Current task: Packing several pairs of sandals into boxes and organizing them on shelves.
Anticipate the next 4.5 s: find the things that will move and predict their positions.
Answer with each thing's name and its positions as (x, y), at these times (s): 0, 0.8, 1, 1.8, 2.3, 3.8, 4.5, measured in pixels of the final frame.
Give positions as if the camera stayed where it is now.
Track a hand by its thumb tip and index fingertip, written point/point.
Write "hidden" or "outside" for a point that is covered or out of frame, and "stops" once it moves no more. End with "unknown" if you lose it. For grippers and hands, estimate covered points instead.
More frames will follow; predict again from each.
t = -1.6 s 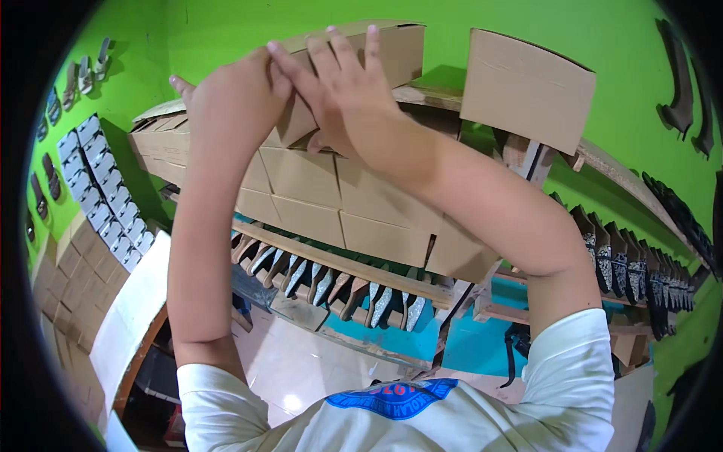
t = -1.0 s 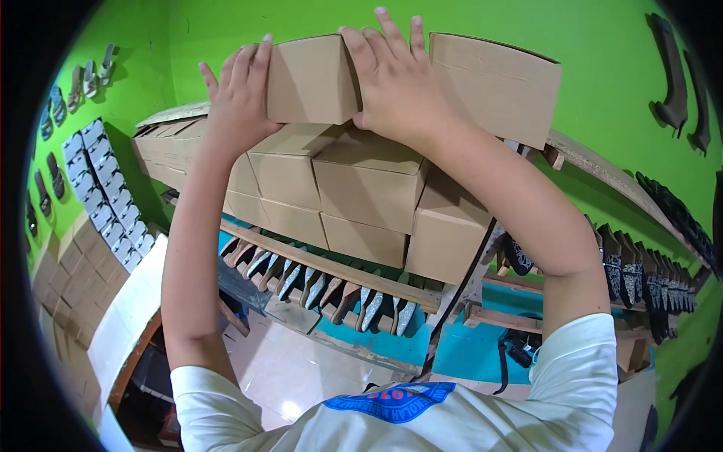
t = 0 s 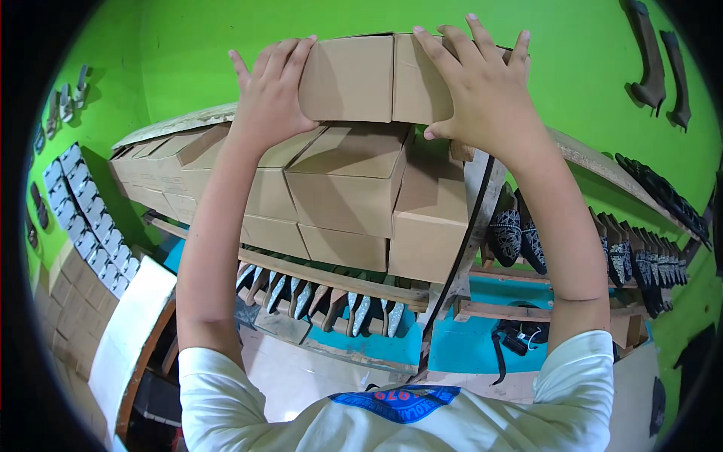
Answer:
brown cardboard shoebox: (342, 79) (341, 76) (346, 76) (365, 72) hidden hidden hidden
left hand: (319, 106)/(314, 36) (320, 110)/(315, 34) (326, 120)/(321, 35) (264, 361)/(229, 334) (175, 412)/(148, 395) (72, 350)/(62, 340) unknown
right hand: (442, 119)/(422, 29) (437, 127)/(426, 40) (437, 129)/(422, 41) (274, 367)/(251, 340) (181, 389)/(160, 365) (82, 331)/(71, 319) unknown

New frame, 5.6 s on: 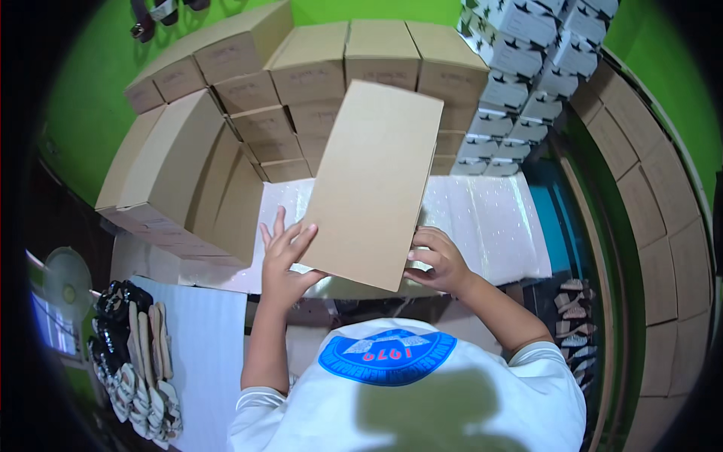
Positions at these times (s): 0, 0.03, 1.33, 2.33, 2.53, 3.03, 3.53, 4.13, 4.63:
brown cardboard shoebox with hinged lid: (373, 184) (381, 194) (384, 252) (384, 246) (382, 247) (383, 249) (382, 251) stops
left hand: (331, 270)/(316, 222) (335, 273)/(324, 227) (307, 227)/(319, 231) (325, 245)/(318, 224) (324, 246)/(318, 227) (330, 244)/(325, 225) (349, 281)/(347, 264) (351, 282)/(348, 277) (348, 276)/(343, 273)
right hand: (402, 275)/(402, 251) (404, 277)/(404, 254) (469, 225)/(453, 231) (445, 233)/(447, 221) (442, 236)/(446, 223) (439, 239)/(442, 223) (437, 277)/(435, 270) (429, 277)/(431, 274) (426, 271)/(429, 271)

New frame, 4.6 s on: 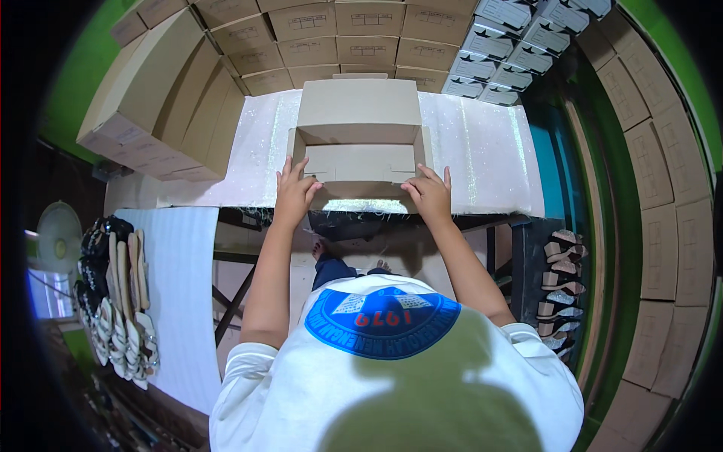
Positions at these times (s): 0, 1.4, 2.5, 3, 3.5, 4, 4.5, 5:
brown cardboard shoebox with hinged lid: (359, 162) (364, 148) stops
pair of white sandals with jeweled straps: hidden (108, 323) (108, 323) (108, 323) (108, 323) (109, 323) (109, 326) (141, 355)
left hand: (319, 186)/(315, 184) (324, 354)/(319, 332) (204, 404)/(193, 390) (120, 364)/(109, 355) (117, 349)/(98, 333) (117, 347)/(95, 328) (118, 348)/(92, 332) (143, 366)/(109, 345)
right hand: (404, 186)/(408, 186) (352, 361)/(350, 343) (224, 399)/(211, 385) (157, 369)/(146, 353) (127, 331)/(125, 311) (118, 320)/(115, 277) (109, 304)/(115, 289) (176, 373)/(169, 350)

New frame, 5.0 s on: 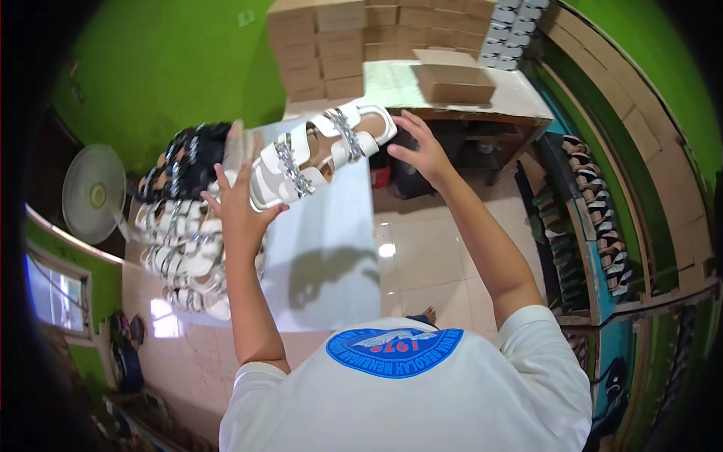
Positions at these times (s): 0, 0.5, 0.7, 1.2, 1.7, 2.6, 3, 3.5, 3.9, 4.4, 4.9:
brown cardboard shoebox with hinged lid: (454, 81) (454, 81) (454, 81) (454, 81) (454, 81) (454, 83) (452, 86) (452, 85) (449, 85) (458, 65) (455, 82)
pair of white sandals with jeweled straps: (321, 156) (475, 144) (483, 133) (482, 97) (459, 82) (452, 96) (452, 96) (452, 96) (452, 96) (452, 96) hidden
left hand: (283, 210)/(245, 162) (424, 176)/(413, 128) (439, 160)/(431, 114) (448, 109)/(445, 78) (437, 93)/(430, 70) (440, 104)/(417, 80) (435, 97)/(415, 83) (432, 92)/(412, 80) (408, 68)/(404, 76) (444, 58)/(437, 46) (458, 101)/(452, 86)
right hand: (390, 151)/(392, 121) (519, 161)/(527, 143) (524, 149)/(532, 135) (519, 113)/(523, 104) (496, 91)/(495, 87) (483, 106)/(482, 86) (482, 101)/(479, 87) (481, 96)/(479, 85) (459, 62)/(460, 53) (470, 61)/(467, 60) (465, 100)/(459, 89)

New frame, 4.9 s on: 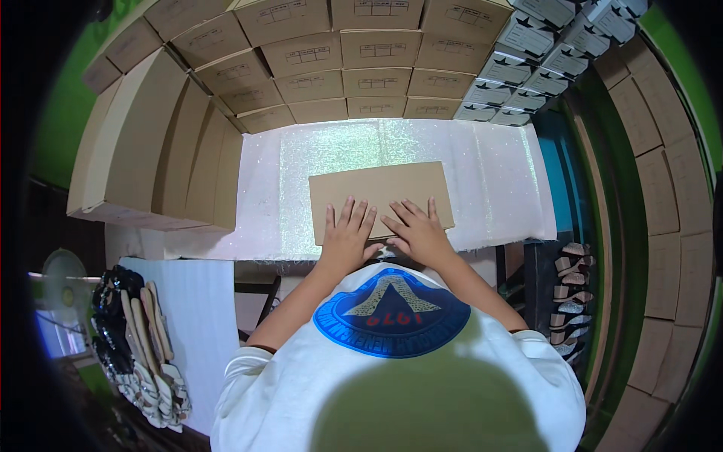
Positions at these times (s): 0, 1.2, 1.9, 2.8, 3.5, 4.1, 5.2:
brown cardboard shoebox with hinged lid: (381, 203) (377, 191) (374, 185) (422, 232) (487, 378) hidden hidden
left hand: (377, 243)/(374, 211) (324, 184)/(312, 173) (325, 222)/(320, 161) (357, 266)/(348, 228) (396, 377)/(417, 397) unknown
right hand: (392, 242)/(385, 219) (430, 198)/(442, 161) (426, 216)/(428, 160) (472, 265)/(472, 241) (523, 377)/(535, 387) unknown

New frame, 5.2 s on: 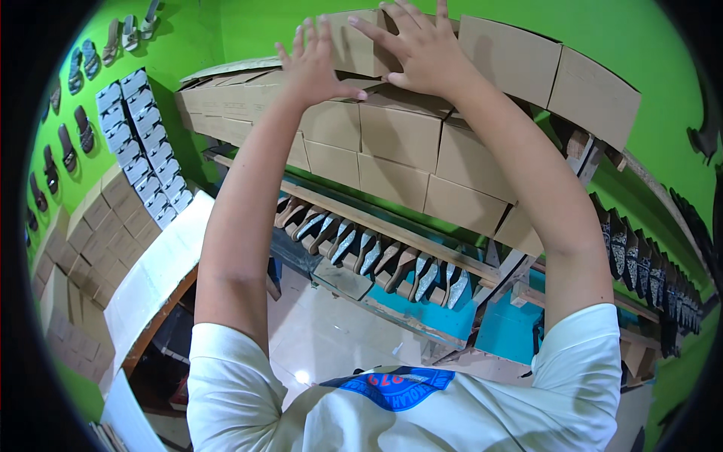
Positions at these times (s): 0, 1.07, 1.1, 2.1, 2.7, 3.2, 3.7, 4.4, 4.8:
brown cardboard shoebox with hinged lid: (361, 43) (407, 41) (406, 42) (406, 41) hidden hidden hidden hidden hidden
left hand: (363, 82)/(329, 14) (384, 68)/(357, 30) (385, 69)/(358, 30) (382, 71)/(350, 46) (205, 266)/(183, 232) (146, 326)/(128, 309) (124, 298)/(111, 287) (106, 245)/(97, 236) (95, 235)/(88, 210)
right hand: (391, 79)/(353, 16) (446, 76)/(460, 14) (448, 77)/(461, 15) (431, 86)/(417, 19) (225, 251)/(202, 220) (164, 297)/(150, 276) (141, 271)/(131, 254) (121, 230)/(112, 217) (112, 211)/(95, 203)

